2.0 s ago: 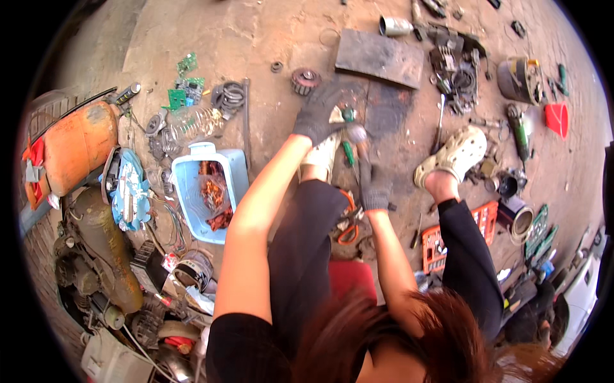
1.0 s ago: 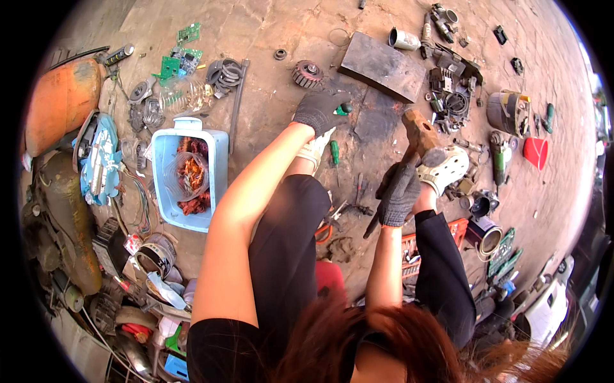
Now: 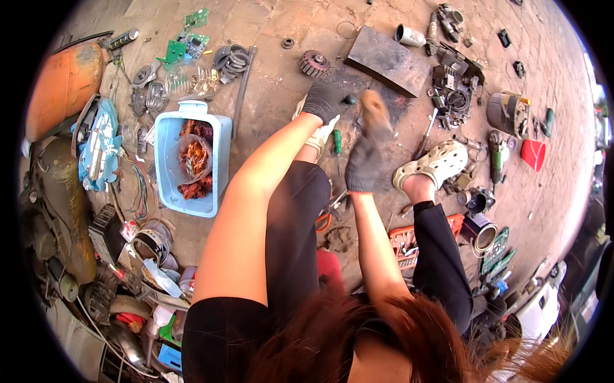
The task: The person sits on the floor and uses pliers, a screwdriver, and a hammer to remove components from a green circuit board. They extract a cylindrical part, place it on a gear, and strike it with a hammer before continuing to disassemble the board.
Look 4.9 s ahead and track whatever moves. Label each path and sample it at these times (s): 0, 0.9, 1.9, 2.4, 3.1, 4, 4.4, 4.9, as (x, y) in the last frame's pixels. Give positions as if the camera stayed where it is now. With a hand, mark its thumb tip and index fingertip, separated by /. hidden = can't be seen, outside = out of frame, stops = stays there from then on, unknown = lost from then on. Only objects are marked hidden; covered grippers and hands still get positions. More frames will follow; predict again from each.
rusty sledge hammer: (372, 126) (378, 168) stops
green circuit board with black casing: hidden hidden (367, 102) (352, 120) (346, 87) (358, 100) (364, 103) (348, 111)
green-handled screwdriver: (350, 99) (341, 102) (371, 120) (355, 135) (354, 96) (371, 109) (367, 110) (349, 127)
left hand: (341, 104)/(348, 92) (325, 102)/(331, 93) (368, 106)/(363, 87) (351, 122)/(345, 112) (341, 93)/(333, 85) (345, 106)/(339, 100) (347, 84)/(341, 70) (341, 161)/(331, 140)
right hand: (354, 141)/(355, 144) (344, 108)/(351, 113) (368, 127)/(374, 115) (356, 135)/(346, 161) (350, 109)/(348, 101) (374, 125)/(361, 119) (363, 109)/(358, 127) (338, 125)/(337, 136)

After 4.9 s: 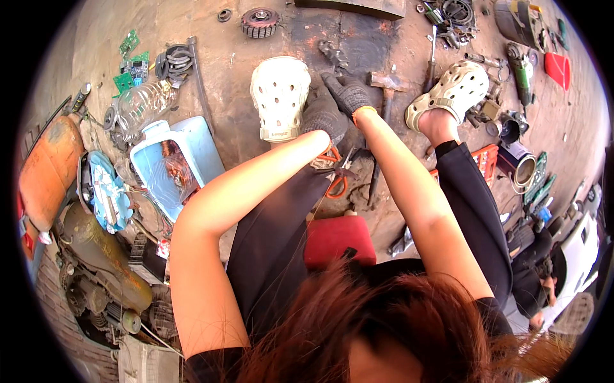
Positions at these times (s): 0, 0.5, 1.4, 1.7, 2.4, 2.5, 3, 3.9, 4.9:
rusty sledge hammer: (388, 103) (388, 103) (476, 42) (390, 31) (460, 5) (461, 21) (422, 1) outside (401, 88)
green circuit board with black casing: (334, 55) (421, 64) (359, 7) (347, 6) outside outside outside outside outside
green-handled screwdriver: (340, 72) (393, 82) (333, 17) (324, 17) (328, 7) (332, 5) (324, 6) (317, 5) (305, 11)
left hand: (340, 114)/(323, 93) (391, 84)/(387, 72) (334, 20)/(323, 20) (326, 15)/(318, 15) (318, 18)/(316, 21) (321, 16)/(318, 19) (314, 20)/(312, 20) (305, 17)/(305, 18) (293, 20)/(290, 22)
right hand: (325, 75)/(331, 85) (394, 99)/(405, 90) (456, 68)/(436, 72) (401, 44)/(387, 60) (421, 30)/(408, 41) (405, 35)/(398, 37) (390, 27)/(396, 30) (409, 9)/(406, 9) (382, 97)/(391, 104)

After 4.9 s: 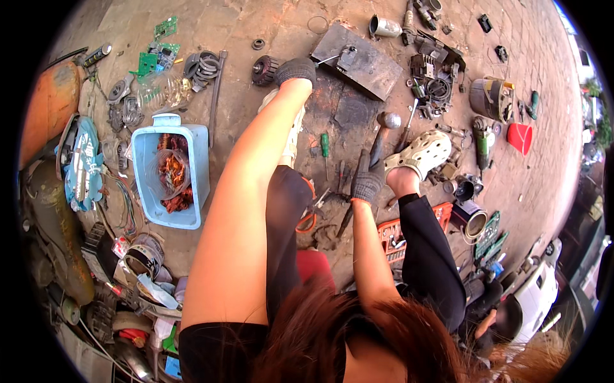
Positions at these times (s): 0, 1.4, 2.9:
rusty sledge hammer: (378, 146) (398, 256) hidden
green circuit board with black casing: (347, 57) (441, 201) (388, 354)
left hand: (308, 69)/(303, 69) (434, 214)/(414, 194) (387, 368)/(403, 338)
right hand: (362, 150)/(366, 157) (465, 211)/(459, 184) outside

